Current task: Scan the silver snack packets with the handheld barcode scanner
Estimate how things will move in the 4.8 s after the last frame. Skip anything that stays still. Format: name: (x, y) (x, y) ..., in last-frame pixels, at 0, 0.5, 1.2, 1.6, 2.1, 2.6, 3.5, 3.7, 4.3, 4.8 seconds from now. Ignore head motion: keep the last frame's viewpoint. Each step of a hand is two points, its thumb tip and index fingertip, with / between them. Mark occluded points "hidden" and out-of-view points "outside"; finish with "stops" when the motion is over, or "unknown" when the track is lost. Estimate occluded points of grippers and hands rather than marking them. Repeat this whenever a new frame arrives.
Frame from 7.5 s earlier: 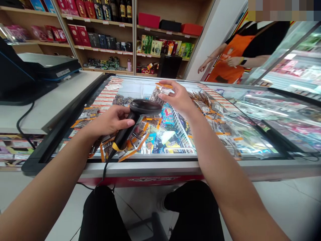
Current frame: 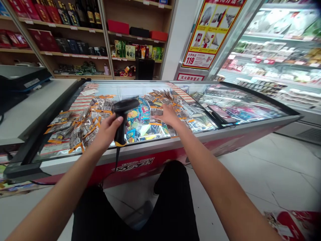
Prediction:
black handheld barcode scanner: (122, 117) (127, 126) (126, 127) (123, 126) (125, 126) (130, 132) stops
silver snack packet with orange edges: (156, 114) (148, 106) (150, 109) (138, 119) hidden hidden hidden hidden hidden hidden
silver snack packet with orange edges: hidden hidden hidden hidden hidden (147, 113) (147, 118) (146, 117) (137, 114) hidden
left hand: (123, 117)/(125, 120) (130, 128)/(129, 131) (125, 124)/(130, 129) (121, 122)/(127, 127) (124, 124)/(127, 128) (132, 127)/(132, 135) (129, 126)/(128, 132) (131, 126)/(130, 133) (129, 125)/(129, 131) (130, 128)/(130, 133)
right hand: (152, 117)/(160, 109) (146, 109)/(147, 103) (146, 109)/(151, 105) (135, 123)/(136, 118) (157, 112)/(159, 110) (144, 119)/(143, 108) (142, 124)/(144, 110) (143, 124)/(144, 110) (136, 124)/(135, 116) (159, 116)/(160, 115)

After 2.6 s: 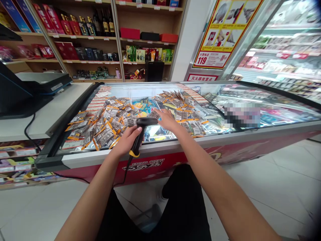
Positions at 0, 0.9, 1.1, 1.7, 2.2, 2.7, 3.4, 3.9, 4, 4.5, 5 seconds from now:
black handheld barcode scanner: (140, 131) (138, 131) (139, 131) (139, 130) (139, 132) (137, 131) (136, 127) stops
silver snack packet with orange edges: (156, 114) (157, 119) (156, 117) (147, 115) hidden hidden hidden hidden hidden hidden hidden
left hand: (143, 127)/(142, 135) (140, 125)/(139, 132) (141, 126)/(140, 133) (140, 125)/(140, 130) (141, 128)/(140, 132) (139, 126)/(139, 132) (137, 126)/(137, 130) (136, 125)/(136, 130) stops
right hand: (154, 119)/(153, 109) (152, 124)/(154, 110) (153, 124)/(154, 110) (145, 124)/(145, 117) (170, 116)/(170, 115) (158, 114)/(162, 102) (157, 110)/(158, 107) (159, 111)/(162, 108) (155, 113)/(158, 111) (161, 114)/(162, 110) (158, 116)/(161, 114)

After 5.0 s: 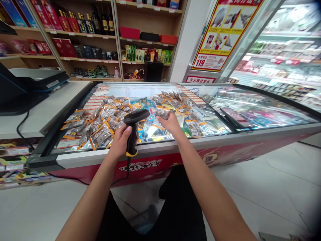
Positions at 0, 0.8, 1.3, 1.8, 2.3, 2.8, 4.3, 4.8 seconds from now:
black handheld barcode scanner: (133, 128) (134, 129) (136, 129) (135, 129) (136, 131) (136, 130) (140, 133) (140, 132)
silver snack packet with orange edges: (162, 114) (156, 120) (148, 127) hidden hidden hidden hidden hidden
silver snack packet with orange edges: hidden hidden hidden (191, 123) (167, 119) (157, 117) hidden hidden
left hand: (132, 125)/(134, 131) (135, 125)/(135, 131) (137, 126)/(136, 132) (136, 126)/(135, 132) (138, 129)/(137, 133) (137, 128)/(137, 133) (142, 134)/(141, 138) (141, 133)/(140, 138)
right hand: (157, 116)/(160, 114) (150, 120)/(163, 113) (143, 128)/(150, 127) (186, 124)/(194, 119) (157, 123)/(168, 114) (147, 121)/(157, 112) (156, 114)/(160, 113) (157, 117)/(162, 113)

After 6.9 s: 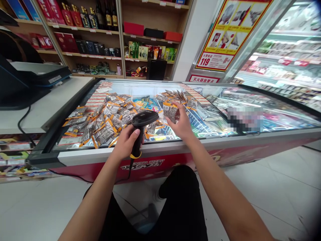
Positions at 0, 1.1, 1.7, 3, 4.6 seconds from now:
black handheld barcode scanner: (140, 129) (141, 130) (139, 128) (160, 102) (155, 97)
left hand: (141, 128)/(141, 133) (142, 129)/(143, 135) (140, 131)/(140, 134) (164, 96)/(159, 105) (158, 91)/(156, 101)
right hand: (167, 118)/(171, 101) (180, 106)/(181, 105) unknown

